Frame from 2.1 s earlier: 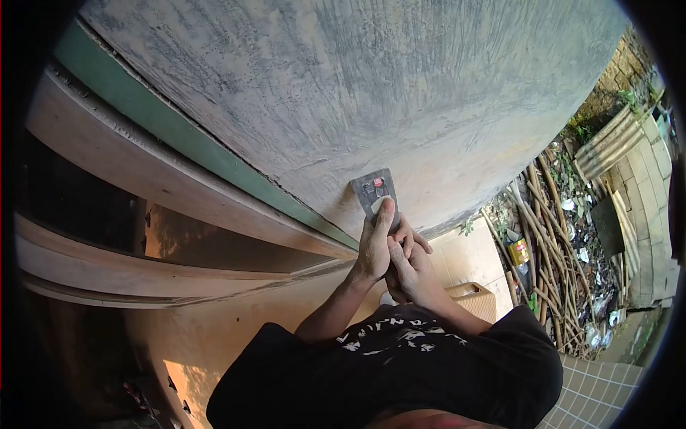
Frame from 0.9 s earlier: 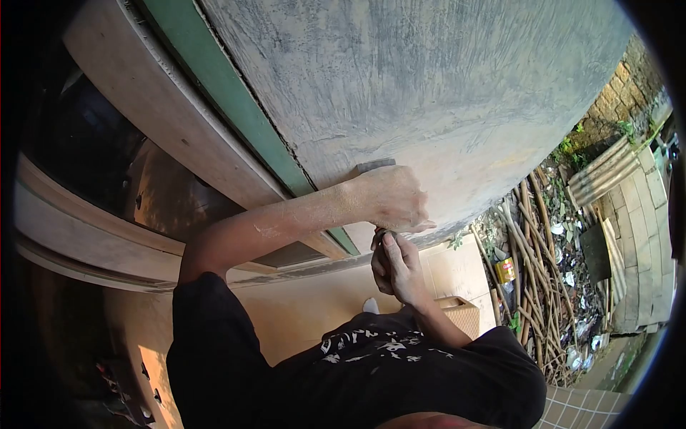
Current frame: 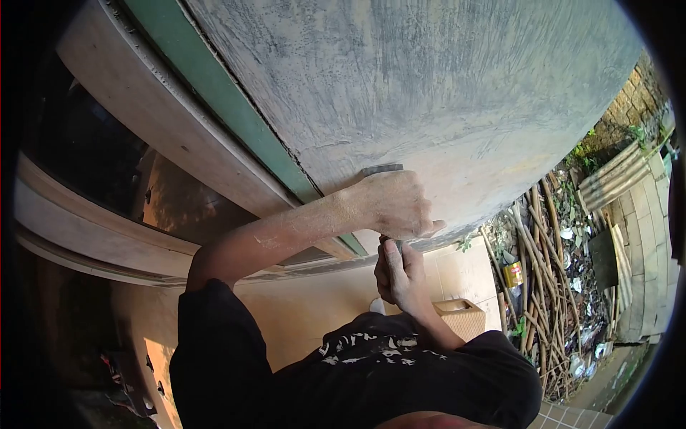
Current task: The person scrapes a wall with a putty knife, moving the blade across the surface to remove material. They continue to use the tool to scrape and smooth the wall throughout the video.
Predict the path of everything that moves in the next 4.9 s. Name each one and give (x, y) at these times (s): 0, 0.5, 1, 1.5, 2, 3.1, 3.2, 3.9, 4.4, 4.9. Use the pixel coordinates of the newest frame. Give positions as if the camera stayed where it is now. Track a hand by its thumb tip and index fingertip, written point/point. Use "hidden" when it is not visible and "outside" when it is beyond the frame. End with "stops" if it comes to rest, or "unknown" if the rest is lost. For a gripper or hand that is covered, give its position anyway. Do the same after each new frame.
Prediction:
metal putty knife: (382, 168) (377, 162) (375, 169) (380, 168) (386, 168) (384, 168) (385, 170) (382, 168) (381, 170) (383, 133)
left hand: (420, 221)/(413, 209) (412, 220)/(414, 208) (411, 222)/(416, 211) (416, 218)/(417, 207) (423, 218)/(423, 207) (420, 213)/(416, 203) (420, 219)/(417, 209) (418, 218)/(422, 208) (410, 222)/(413, 212) (426, 193)/(428, 185)
right hand: (389, 241)/(385, 265) (389, 238)/(386, 258) (387, 240)/(386, 265) (394, 237)/(391, 263) (402, 236)/(398, 260) (396, 232)/(393, 261) (397, 235)/(394, 263) (394, 238)/(393, 263) (390, 242)/(388, 269) (396, 213)/(392, 244)

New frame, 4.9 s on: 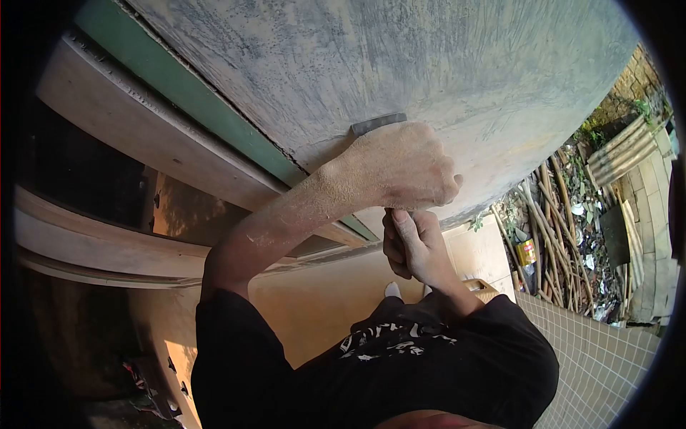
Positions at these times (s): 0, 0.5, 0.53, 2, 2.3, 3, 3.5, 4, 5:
metal putty knife: (379, 122) (384, 155) (385, 156) (511, 212) (518, 194) (509, 171) (518, 163) (508, 175) (507, 185)
left hand: (429, 182)/(431, 173) (431, 204)/(432, 196) (431, 203)/(432, 195) (485, 202)/(487, 190) (509, 190)/(517, 190) (514, 174)/(521, 184) (526, 167)/(531, 189) (515, 179)/(521, 199) (504, 224)/(504, 229)
right hand: (399, 206)/(397, 237) (405, 225)/(403, 251) (405, 225)/(403, 251) (514, 238)/(499, 248) (525, 210)/(509, 227) (515, 191)/(504, 204) (527, 186)/(515, 196) (513, 198)/(500, 209) (512, 199)/(500, 211)

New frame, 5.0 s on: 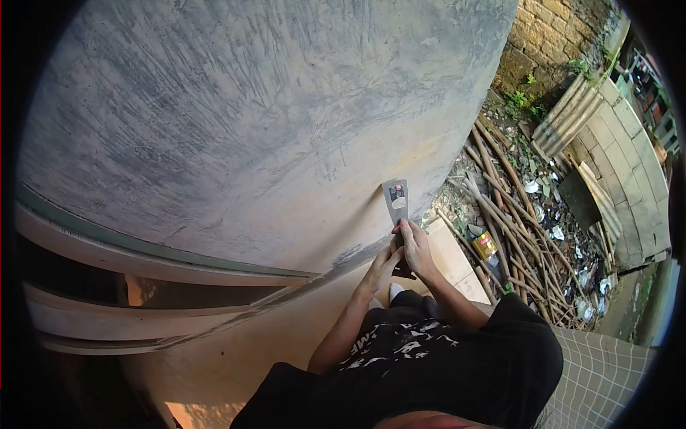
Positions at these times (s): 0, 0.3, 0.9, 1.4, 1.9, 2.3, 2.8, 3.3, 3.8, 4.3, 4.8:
metal putty knife: (399, 207) (401, 222) (405, 204) (409, 183) (409, 182) (407, 184) (406, 174) (409, 188) (409, 186) stops
left hand: (402, 247)/(408, 251) (405, 271)/(412, 275) (411, 235)/(421, 243) (421, 216)/(428, 220) (420, 218)/(433, 222) (417, 221)/(426, 222) (412, 208)/(423, 205) (414, 223)/(420, 218) (418, 217)/(427, 218) (416, 217)/(422, 214) (418, 219)/(423, 212)
right hand: (404, 221)/(395, 235) (403, 227)/(395, 238) (403, 208)/(395, 213) (411, 179)/(410, 185) (409, 180)/(415, 197) (406, 181)/(413, 198) (404, 169)/(413, 189) (408, 183)/(412, 204) (408, 183)/(414, 203) (408, 181)/(411, 201) (408, 177)/(413, 198)

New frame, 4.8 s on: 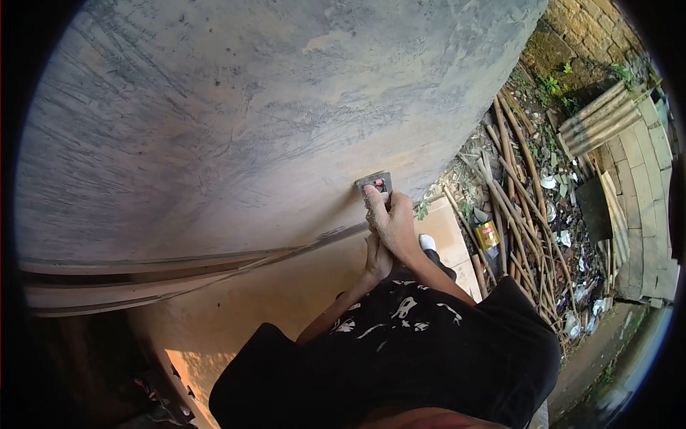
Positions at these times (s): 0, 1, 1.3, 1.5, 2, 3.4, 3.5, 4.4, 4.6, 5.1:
metal putty knife: (377, 189) (382, 188) (381, 181) (386, 187) (388, 186) (386, 186) (386, 187) (389, 186) (388, 175) (383, 184)
left hand: (383, 232)/(394, 221) (387, 228)/(399, 220) (387, 230)/(402, 223) (397, 229)/(405, 220) (396, 226)/(404, 215) (392, 220)/(400, 225) (394, 222)/(400, 228) (394, 229)/(407, 226) (390, 221)/(399, 207) (387, 226)/(390, 216)
right hand: (369, 190)/(373, 214) (375, 187)/(377, 212) (373, 181)/(379, 209) (380, 186)/(383, 213) (379, 183)/(384, 209) (379, 188)/(383, 208) (381, 189)/(380, 201) (381, 185)/(387, 210) (378, 177)/(386, 204) (375, 186)/(385, 213)

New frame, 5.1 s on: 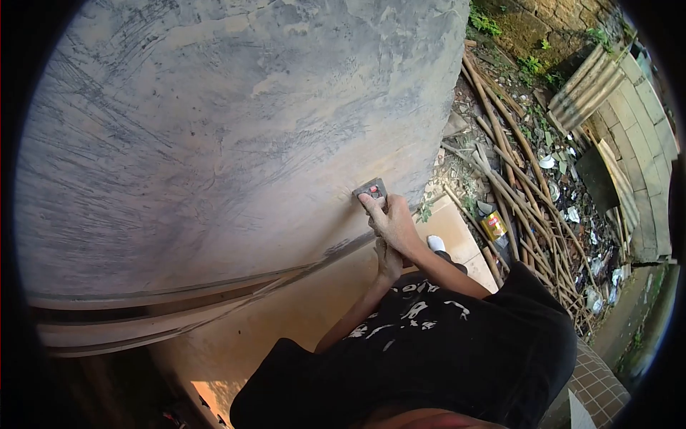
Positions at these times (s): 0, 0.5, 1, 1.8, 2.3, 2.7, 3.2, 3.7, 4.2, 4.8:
metal putty knife: (372, 193) (374, 195) (369, 195) (370, 201) (368, 200) (366, 198) (363, 199) (361, 197) (416, 193) (426, 171)
left hand: (384, 233)/(386, 222) (392, 234)/(401, 226) (387, 231)/(396, 222) (386, 237)/(396, 232) (388, 237)/(395, 228) (390, 236)/(397, 227) (388, 238)/(391, 225) (381, 233)/(385, 220) (419, 223)/(427, 234) (448, 203)/(459, 200)
right hand: (363, 196)/(376, 220) (362, 200)/(375, 225) (360, 199)/(373, 224) (359, 205)/(374, 226) (357, 203)/(372, 225) (355, 200)/(371, 220) (351, 204)/(369, 224) (348, 202)/(363, 222) (422, 184)/(412, 201) (433, 162)/(436, 182)

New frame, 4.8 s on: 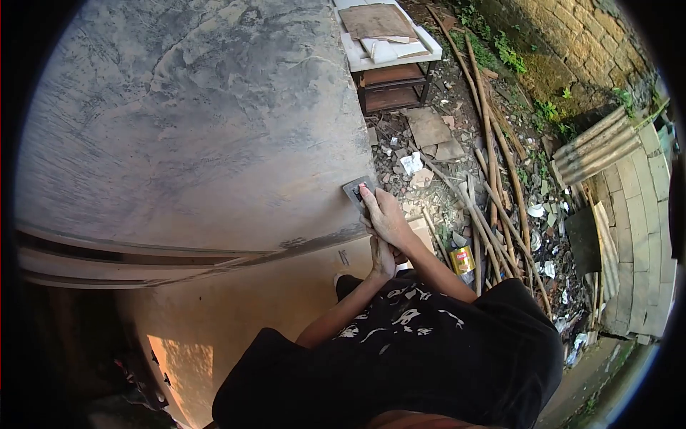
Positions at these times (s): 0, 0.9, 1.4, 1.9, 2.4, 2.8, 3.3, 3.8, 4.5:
metal putty knife: (362, 195) (356, 197) (359, 198) (374, 195) (370, 190) (376, 193) (370, 192) (355, 184) (353, 200)
left hand: (381, 230)/(394, 230) (365, 230)/(374, 223) (376, 228)/(381, 218) (383, 231)/(390, 229) (381, 225)/(386, 221) (381, 230)/(385, 223) (385, 224)/(388, 214) (368, 228)/(367, 213) (363, 234)/(370, 232)
right hand: (363, 189)/(367, 208) (357, 186)/(365, 208) (360, 191)/(369, 215) (369, 191)/(372, 208) (365, 185)/(369, 204) (372, 188)/(378, 213) (366, 190)/(373, 211) (349, 184)/(357, 205) (348, 200)/(351, 219)

